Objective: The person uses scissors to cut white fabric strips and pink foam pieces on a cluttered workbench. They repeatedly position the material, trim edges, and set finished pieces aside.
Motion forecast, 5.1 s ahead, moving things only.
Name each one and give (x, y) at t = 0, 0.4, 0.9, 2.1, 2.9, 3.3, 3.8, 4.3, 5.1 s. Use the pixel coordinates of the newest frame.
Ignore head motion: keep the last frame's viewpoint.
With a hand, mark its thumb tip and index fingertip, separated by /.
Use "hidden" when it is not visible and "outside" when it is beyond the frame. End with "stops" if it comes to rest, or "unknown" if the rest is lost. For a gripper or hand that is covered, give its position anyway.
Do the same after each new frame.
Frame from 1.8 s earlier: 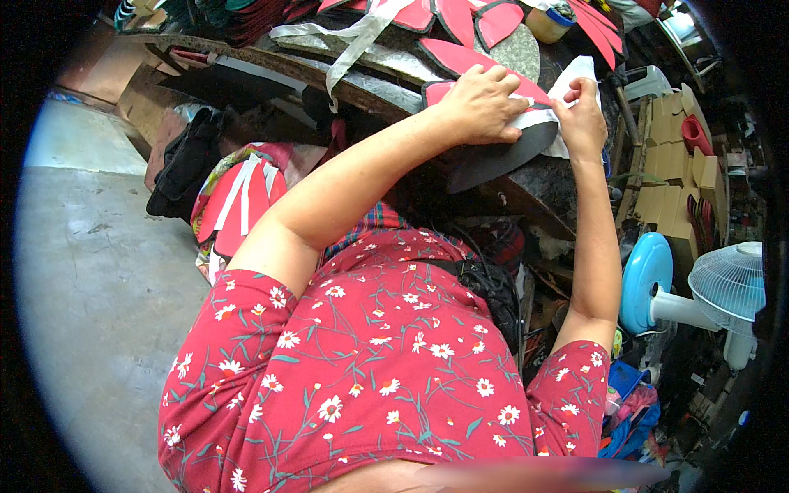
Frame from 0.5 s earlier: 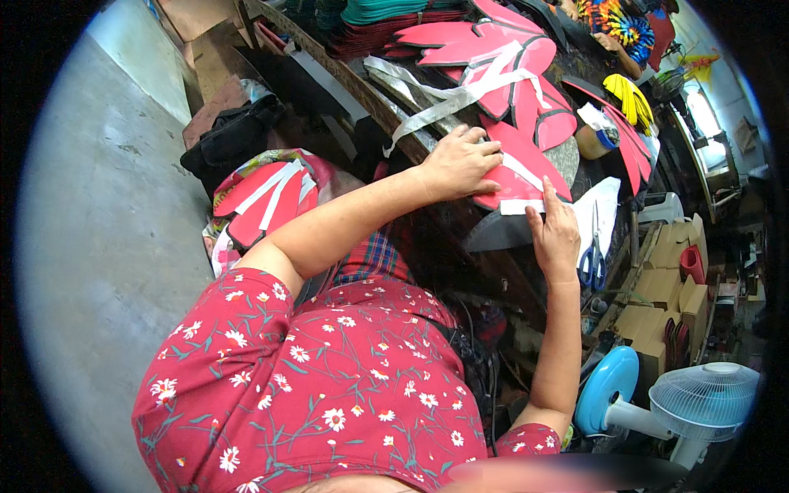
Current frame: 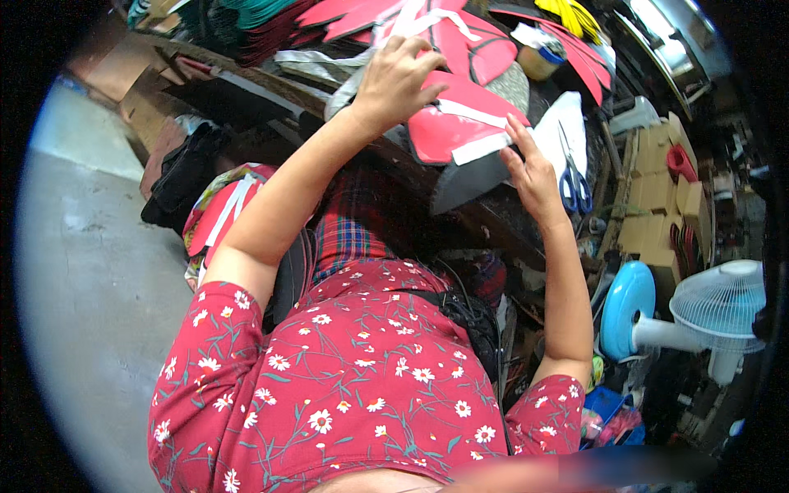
pink and black foam wing with white strips: (466, 129) (477, 140) (480, 135) (441, 122) (458, 125) (453, 132) stops
small white fabric strip: hidden (580, 139) (587, 131) (530, 140) (542, 166) (507, 127) (500, 125) (500, 124) (514, 123)
left hand: (445, 87)/(443, 59) (479, 158)/(483, 128) (476, 158)/(478, 129) (520, 145)/(522, 142) (501, 164)/(508, 134) (474, 155)/(479, 139) (472, 155)/(484, 136) (472, 154)/(488, 128) (495, 152)/(505, 124)
right hand: (504, 149)/(514, 117) (578, 144)/(582, 135) (594, 131)/(590, 131) (539, 144)/(553, 114) (551, 152)/(557, 149) (518, 126)/(512, 123) (505, 121)/(500, 102) (504, 120)/(498, 105) (518, 120)/(518, 105)

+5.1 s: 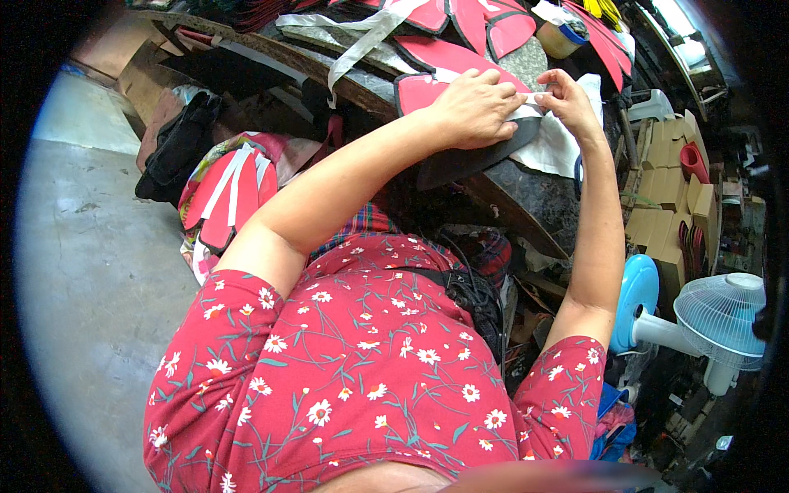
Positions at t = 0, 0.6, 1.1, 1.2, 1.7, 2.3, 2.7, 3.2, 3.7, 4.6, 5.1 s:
pink and black foam wing with white strips: (469, 108) (468, 105) (466, 105) (466, 103) (466, 107) (464, 109) (464, 112) (464, 112) (464, 112) (456, 119) (463, 122)
small white fabric strip: (530, 100) (524, 105) (522, 104) (529, 105) (525, 102) (525, 102) (525, 102) (525, 102) (525, 102) (505, 99) (499, 97)
jar of yellow glue: (558, 39) (558, 39) (558, 39) (558, 39) (558, 39) (563, 36) (543, 66) (538, 57) (533, 60) (540, 57) (540, 57)
blue jar lid: (573, 30) (573, 30) (573, 30) (573, 30) (573, 30) (583, 30) (563, 46) (559, 12) (561, 23) (560, 38) (560, 38)
left hand: (510, 128)/(522, 100) (513, 133)/(515, 104) (503, 131)/(508, 105) (504, 131)/(508, 103) (504, 131)/(506, 98) (504, 130)/(500, 95) (561, 71)/(575, 21) (575, 12)/(545, 9) (575, 15)/(545, 13) (484, 86)/(502, 69) (487, 85)/(500, 70)
right hand: (535, 98)/(535, 82) (533, 109)/(539, 81) (537, 116)/(539, 86) (549, 116)/(552, 89) (556, 79)/(577, 60) (553, 26)/(594, 30) (524, 65)/(561, 44) (512, 64)/(564, 45) (528, 81)/(543, 46) (510, 100)/(523, 91) (506, 97)/(510, 81)

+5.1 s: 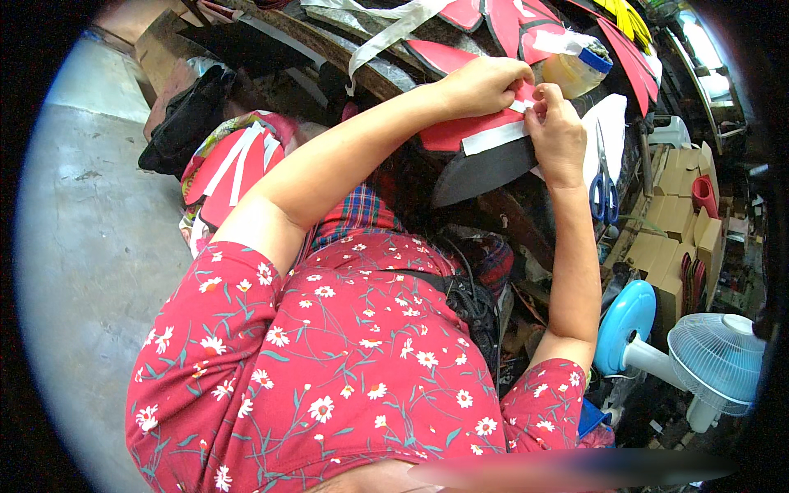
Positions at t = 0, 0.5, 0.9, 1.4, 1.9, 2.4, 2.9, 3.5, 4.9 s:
small white fabric strip: (524, 106) (524, 105) (529, 105) (541, 111) (538, 111) (543, 112) (547, 113) (547, 113) hidden
left hand: (513, 93)/(528, 79) (512, 91)/(528, 80) (514, 92)/(528, 81) (517, 93)/(527, 86) (516, 93)/(529, 84) (516, 93)/(530, 85) (517, 108)/(530, 111) (512, 102)/(522, 100) (547, 117)/(549, 97)
right hand: (531, 107)/(537, 92) (531, 107)/(539, 88) (536, 104)/(544, 83) (546, 113)/(546, 99) (535, 129)/(533, 110) (552, 120)/(554, 111) (592, 79)/(618, 47) (570, 51)/(590, 42) (595, 200)/(611, 197)

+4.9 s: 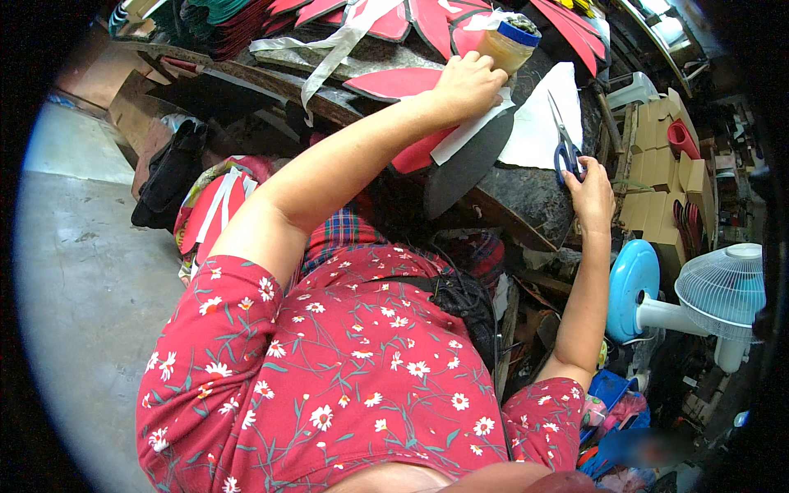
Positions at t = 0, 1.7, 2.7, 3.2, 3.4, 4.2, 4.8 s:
pink and black foam wing with white strips: (444, 133) (421, 182) (381, 195) (228, 193) (230, 220) (254, 221) (221, 215)
blue-handled scissors: (565, 144) (533, 196) (526, 201) (590, 163) (592, 163) (583, 160) (583, 159)
left hand: (499, 102)/(497, 83) (489, 122)/(490, 122) (468, 138)/(460, 135) (260, 97)/(253, 98) (247, 146)/(241, 144) (273, 174)/(261, 156) (483, 144)/(493, 124)
right hand: (567, 171)/(583, 164) (530, 231)/(530, 217) (528, 218)/(533, 214) (599, 169)/(584, 163) (598, 168)/(583, 163) (579, 164)/(566, 163) (578, 162)/(569, 164)

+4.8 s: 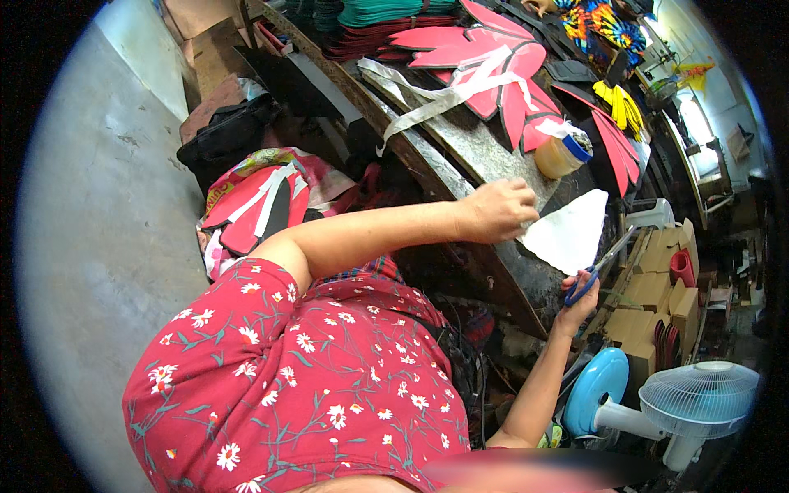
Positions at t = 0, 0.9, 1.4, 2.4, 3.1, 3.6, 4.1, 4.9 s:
jar of yellow glue: (560, 155) (560, 155) (555, 159) hidden (594, 168) stops
blue jar lid: (577, 145) (577, 145) (574, 147) hidden (608, 161) stops
blue-handled scissors: (595, 270) (590, 248) stops
single pink and black foam feather: (577, 94) (577, 94) (577, 94) (579, 95) (682, 93) (630, 141) stops
pink foam wing with black edges: (536, 121) (536, 121) (536, 121) (536, 121) (536, 121) (536, 121) (540, 122) (560, 216)
left hand: (517, 233)/(532, 219) (513, 171)/(513, 160) (510, 172)/(509, 164) (514, 178)/(508, 173) (513, 175)/(508, 171) (516, 172)/(512, 166) (511, 165)/(510, 153) (505, 134)/(500, 121)
right hand: (589, 271)/(580, 271) (567, 181)/(616, 152) (553, 150)/(572, 130) (577, 114)/(582, 107) (670, 120)/(679, 111) (557, 120)/(558, 107) (539, 122)/(572, 116) (593, 230)/(606, 202)

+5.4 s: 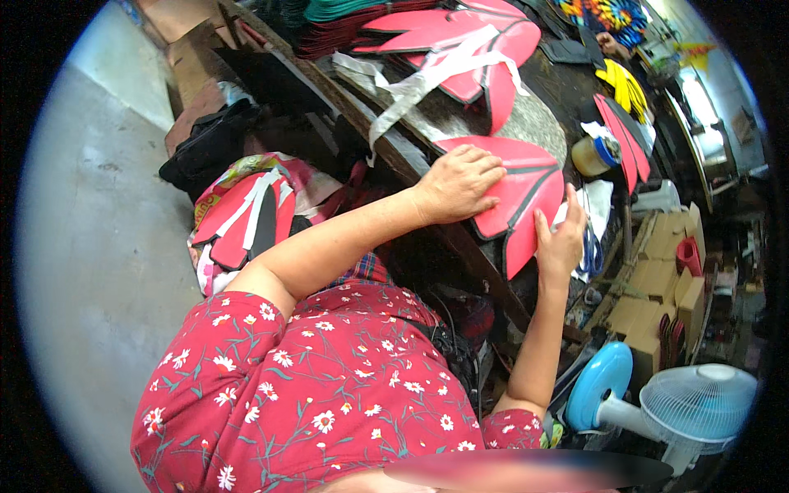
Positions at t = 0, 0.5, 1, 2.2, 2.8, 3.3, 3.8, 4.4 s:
left hand: (497, 203)/(502, 173) (554, 234)/(542, 203) (507, 191)/(506, 252) (469, 275)/(475, 264) (462, 293)/(462, 287) (451, 272)/(455, 262) (445, 263)/(449, 240) (438, 229)/(446, 215)
right hand: (543, 212)/(570, 188) (591, 249)/(543, 172) (551, 299)/(510, 220) (461, 348)/(477, 283) (464, 340)/(476, 289) (462, 325)/(480, 273) (469, 297)/(485, 248) (453, 216)/(452, 182)

